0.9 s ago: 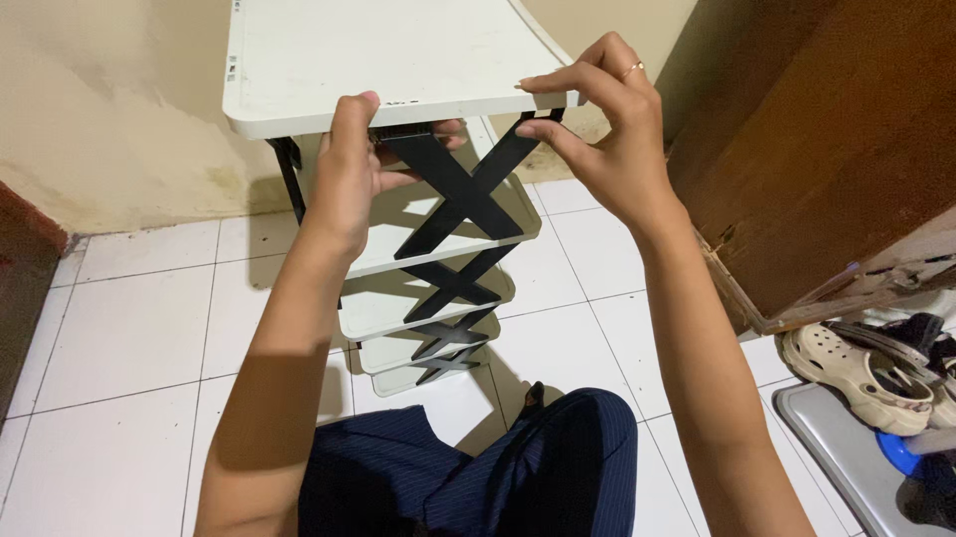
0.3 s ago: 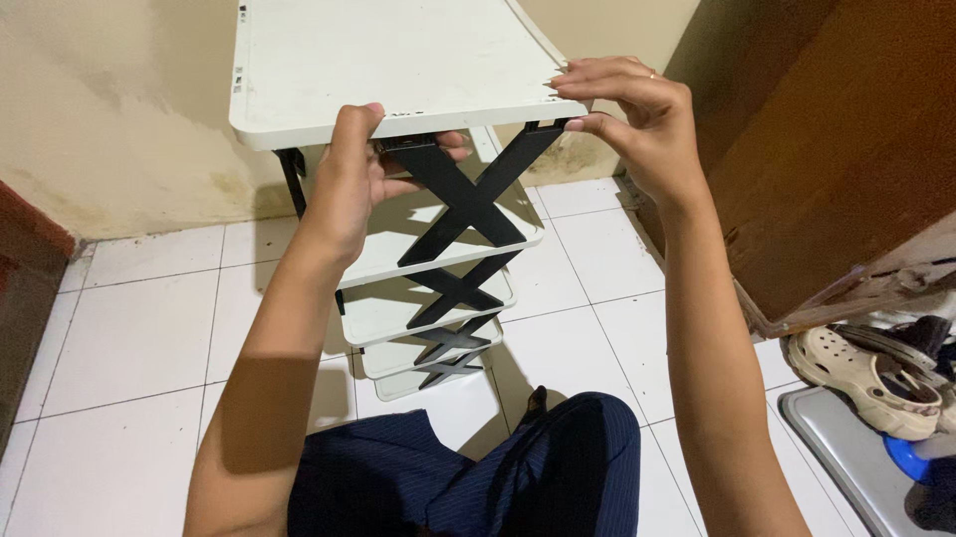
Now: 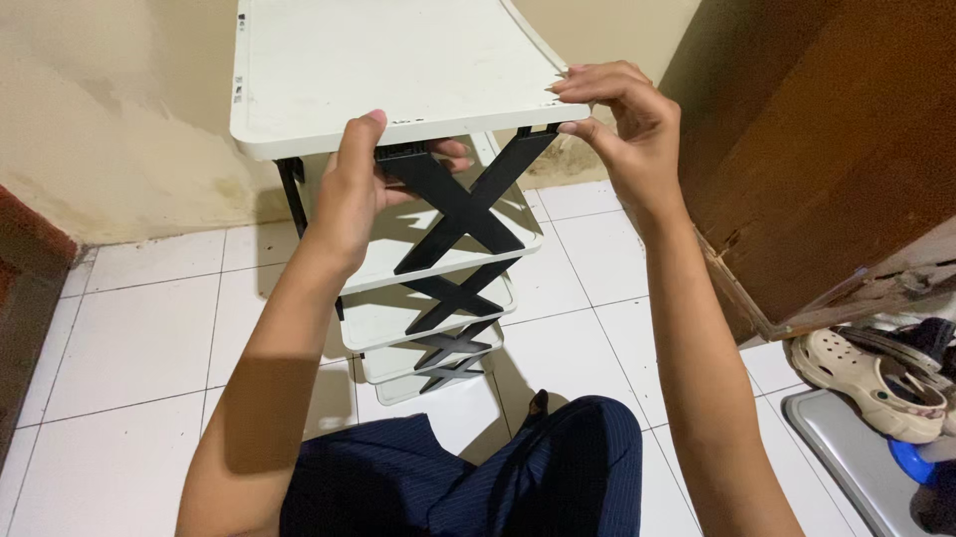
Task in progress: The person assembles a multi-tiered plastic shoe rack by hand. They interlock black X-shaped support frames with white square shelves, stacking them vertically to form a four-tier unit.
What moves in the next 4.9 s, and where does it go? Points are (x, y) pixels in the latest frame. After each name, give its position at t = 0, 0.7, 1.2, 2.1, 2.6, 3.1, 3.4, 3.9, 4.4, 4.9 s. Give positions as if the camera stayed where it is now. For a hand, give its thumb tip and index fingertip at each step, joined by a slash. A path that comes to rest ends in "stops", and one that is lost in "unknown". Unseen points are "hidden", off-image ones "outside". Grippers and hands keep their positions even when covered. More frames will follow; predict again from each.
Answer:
white tiered shoe rack with black X-shaped supports: (421, 200) (422, 202) (417, 195) (417, 185) (424, 183) (425, 186) (428, 192) (432, 184) (431, 164) (431, 164)
left hand: (376, 110)/(445, 141) (375, 131)/(416, 141) (431, 290)/(412, 240) (333, 183)/(321, 167) (353, 197)/(321, 203) (361, 198)/(349, 203) (359, 195)/(350, 184) (359, 173)/(359, 170) (342, 311)/(332, 280) (442, 423)/(438, 378)
right hand: (556, 128)/(566, 106) (525, 161)/(552, 114) (540, 141)/(539, 131) (534, 156)/(540, 147) (523, 183)/(538, 137) (526, 197)/(531, 154) (529, 192)/(534, 153) (527, 172)/(535, 129) (533, 290)/(530, 255) (463, 423)/(459, 374)

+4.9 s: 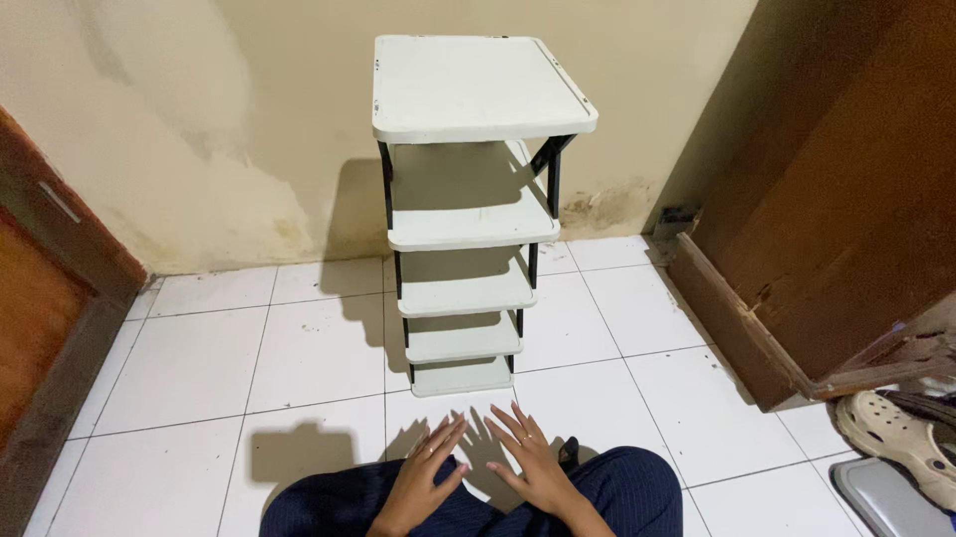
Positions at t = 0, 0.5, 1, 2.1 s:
left hand: (467, 463)/(466, 418) (472, 425)/(464, 380) (469, 420)/(461, 372) (378, 420)/(377, 416)
right hand: (488, 463)/(486, 415) (490, 412)/(491, 366) (484, 412)/(486, 364) (604, 406)/(593, 365)

